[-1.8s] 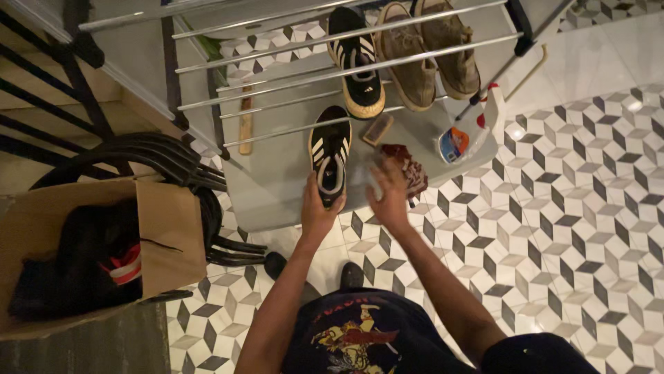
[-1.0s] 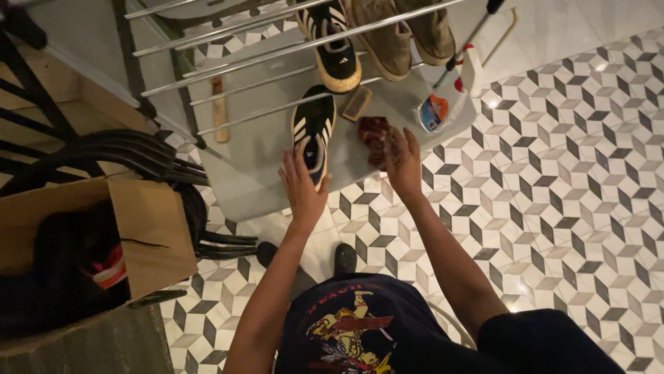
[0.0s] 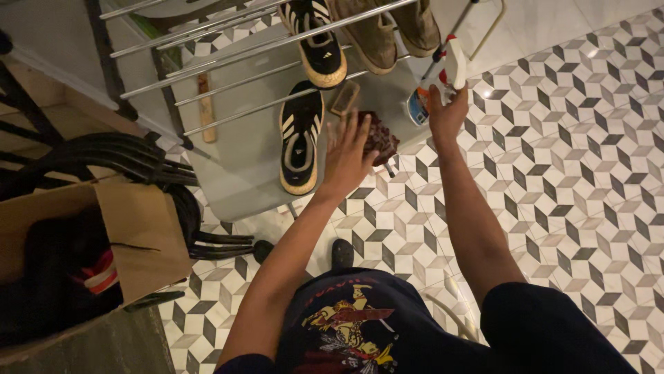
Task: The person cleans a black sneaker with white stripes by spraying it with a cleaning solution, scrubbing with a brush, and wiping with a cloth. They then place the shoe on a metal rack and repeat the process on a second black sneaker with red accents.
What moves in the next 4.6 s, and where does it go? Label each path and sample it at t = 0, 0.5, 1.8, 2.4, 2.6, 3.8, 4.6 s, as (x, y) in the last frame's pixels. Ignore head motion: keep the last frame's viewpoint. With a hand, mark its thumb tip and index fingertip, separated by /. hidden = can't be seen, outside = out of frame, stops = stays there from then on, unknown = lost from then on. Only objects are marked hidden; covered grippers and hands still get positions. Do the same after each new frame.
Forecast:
black sneaker with white stripes: (301, 137) (301, 123) (288, 138) (292, 152) stops
spray bottle with white trigger: (436, 88) (419, 127) (332, 194) (345, 198) (339, 199) (311, 220) (302, 223)
left hand: (378, 153)/(367, 115) (315, 165)/(288, 139) (249, 161)/(254, 146) (248, 167)/(252, 145) (248, 167)/(251, 144) (247, 169)/(249, 148) (236, 159)/(235, 139)
right hand: (433, 86)/(451, 75) (412, 132)/(438, 110) (320, 168)/(317, 156) (327, 169)/(328, 162) (320, 175)/(322, 168) (285, 201)/(285, 195) (275, 210)/(275, 203)

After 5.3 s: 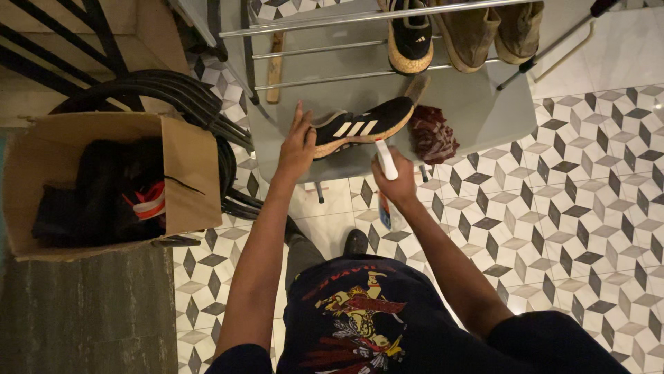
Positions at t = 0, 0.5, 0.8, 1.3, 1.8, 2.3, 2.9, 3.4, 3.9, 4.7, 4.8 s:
spray bottle with white trigger: (386, 189) (381, 187) (358, 189) (348, 199) (367, 190) (403, 186) (376, 200) (371, 207) (369, 209) (360, 215) (366, 210)
left hand: (311, 130)/(311, 109) (311, 131)/(311, 111) (307, 130)/(311, 112) (300, 125)/(309, 114) (308, 136)/(311, 115) (315, 138)/(310, 115) (320, 149)/(313, 131) (325, 158)/(317, 140) (319, 164)/(317, 136) (312, 151)/(307, 133) (310, 149)/(304, 132)
right hand: (373, 161)/(378, 156) (365, 161)/(369, 154) (341, 166)/(342, 158) (325, 180)/(327, 173) (353, 167)/(357, 159) (394, 152)/(400, 150) (359, 178)/(361, 168) (353, 187)/(355, 180) (351, 192)/(350, 182) (340, 195)/(342, 187) (346, 189)/(348, 181)

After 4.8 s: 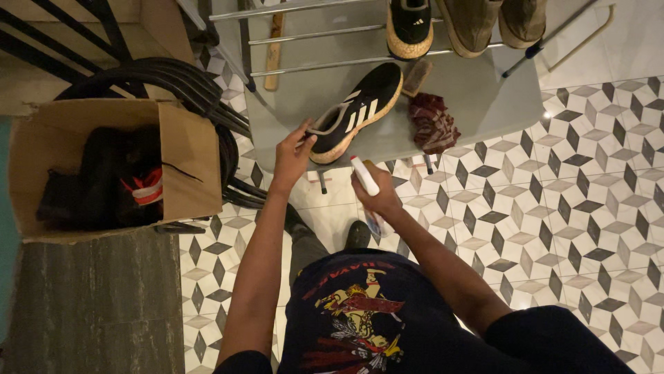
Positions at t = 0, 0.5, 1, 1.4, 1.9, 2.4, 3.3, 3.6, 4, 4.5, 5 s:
black sneaker with white stripes: (358, 112) (356, 111) (360, 111) (361, 113) (353, 132) (349, 136) (337, 137) (336, 142) (336, 142) (333, 144) (336, 128)
spray bottle with white trigger: (371, 199) (395, 167) (401, 165) (373, 186) (395, 189) (390, 197) (377, 188) (381, 189) (383, 192) (378, 209) (377, 202)
left hand: (315, 137)/(310, 119) (312, 135)/(304, 118) (314, 136)/(308, 117) (318, 137)/(312, 119) (298, 128)/(300, 111) (330, 144)/(307, 131) (331, 131)/(307, 106) (328, 134)/(314, 109) (336, 153)/(315, 132) (351, 198)/(309, 163) (356, 181)/(315, 145)
right hand: (352, 177)/(354, 170) (385, 137)/(387, 129) (388, 134)/(390, 123) (354, 166)/(354, 155) (379, 163)/(380, 154) (370, 173)/(373, 164) (357, 161)/(356, 151) (361, 160)/(363, 157) (365, 167)/(367, 162) (356, 192)/(357, 185) (357, 181)/(357, 170)

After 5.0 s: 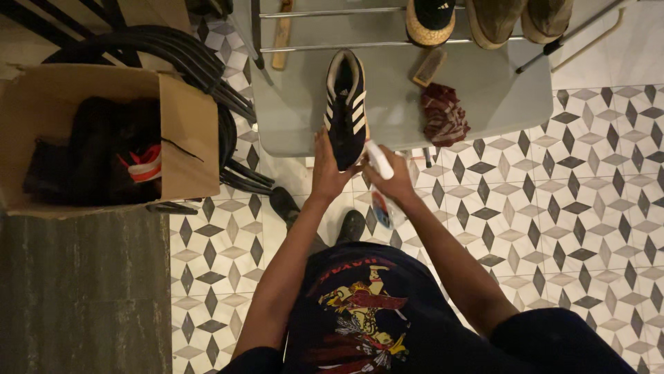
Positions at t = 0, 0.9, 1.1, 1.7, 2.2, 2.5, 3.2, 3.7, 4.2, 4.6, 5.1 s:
black sneaker with white stripes: (345, 111) (342, 110) (341, 111) (341, 111) (341, 108) (340, 108) (342, 112) (342, 119) stops
spray bottle with white trigger: (384, 189) (370, 175) (371, 181) (371, 205) (387, 180) (385, 165) (386, 138) (393, 157) (372, 189) (357, 203) (357, 206)
left hand: (362, 167)/(323, 128) (347, 177)/(316, 149) (345, 177)/(316, 150) (339, 174)/(315, 149) (346, 167)/(319, 138) (349, 165)/(321, 135) (337, 167)/(312, 139) (319, 169)/(298, 140) (325, 169)/(296, 140) (319, 174)/(284, 148) (318, 173)/(288, 147)
right hand: (364, 167)/(366, 156) (346, 151)/(351, 146) (346, 159)/(349, 153) (345, 187)/(345, 177) (369, 157)/(373, 148) (368, 138)/(370, 133) (370, 108)/(373, 103) (379, 125)/(382, 121) (351, 167)/(355, 161) (331, 189)/(334, 182) (329, 189)/(332, 182)

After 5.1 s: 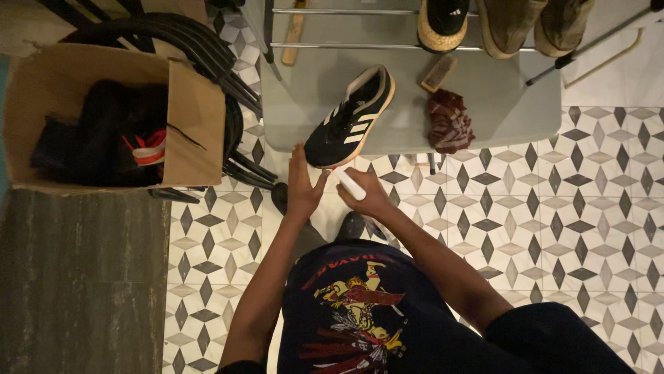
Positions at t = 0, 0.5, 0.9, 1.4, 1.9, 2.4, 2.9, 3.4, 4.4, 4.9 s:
black sneaker with white stripes: (351, 117) (350, 120) (344, 121) (331, 126) (331, 121) (333, 119) (341, 103) (355, 105) (381, 101) (382, 102)
spray bottle with white trigger: (363, 206) (399, 166) (403, 163) (398, 188) (413, 175) (504, 115) (504, 98) (502, 97) (505, 91) (505, 91)
left hand: (327, 171)/(300, 143) (333, 165)/(308, 135) (314, 159)/(294, 129) (289, 133)/(256, 115) (339, 145)/(300, 118) (377, 158)/(326, 127) (372, 147)/(338, 107) (373, 151)/(353, 106) (401, 152)/(378, 104) (392, 160)/(382, 113)
right hand: (337, 187)/(340, 180) (389, 138)/(392, 132) (391, 132)/(394, 128) (386, 163)/(387, 158) (409, 156)/(414, 136) (518, 91)/(533, 77) (516, 69)/(535, 57) (497, 90)/(520, 79) (468, 132)/(498, 117) (423, 89)/(437, 78)

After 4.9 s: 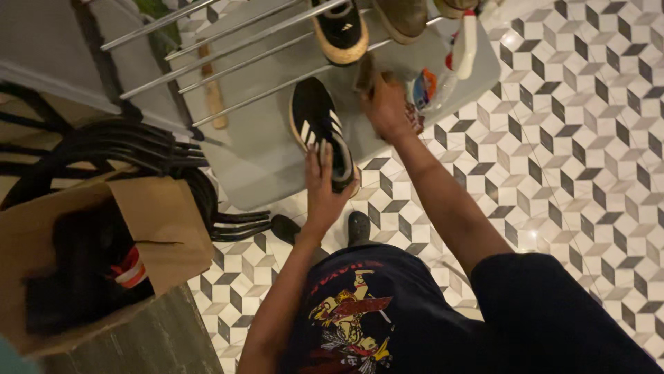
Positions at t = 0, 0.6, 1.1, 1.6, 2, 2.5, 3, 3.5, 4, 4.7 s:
small wooden scrub brush: (364, 75) (359, 72) (352, 137) (334, 117) (348, 140) (338, 139) (335, 137) (331, 126) (324, 100) (329, 100)
left hand: (357, 183)/(327, 145) (349, 166)/(331, 136) (344, 171)/(330, 147) (345, 173)/(329, 148) (342, 172)/(328, 147) (341, 171)/(328, 147) stops
right hand: (363, 91)/(372, 74) (349, 85)/(366, 55) (348, 147)/(357, 137) (333, 129)/(339, 100) (347, 149)/(345, 124) (340, 150)/(334, 126) (337, 145)/(333, 121) (333, 133)/(329, 110) (324, 109)/(322, 83) (329, 110)/(327, 85)

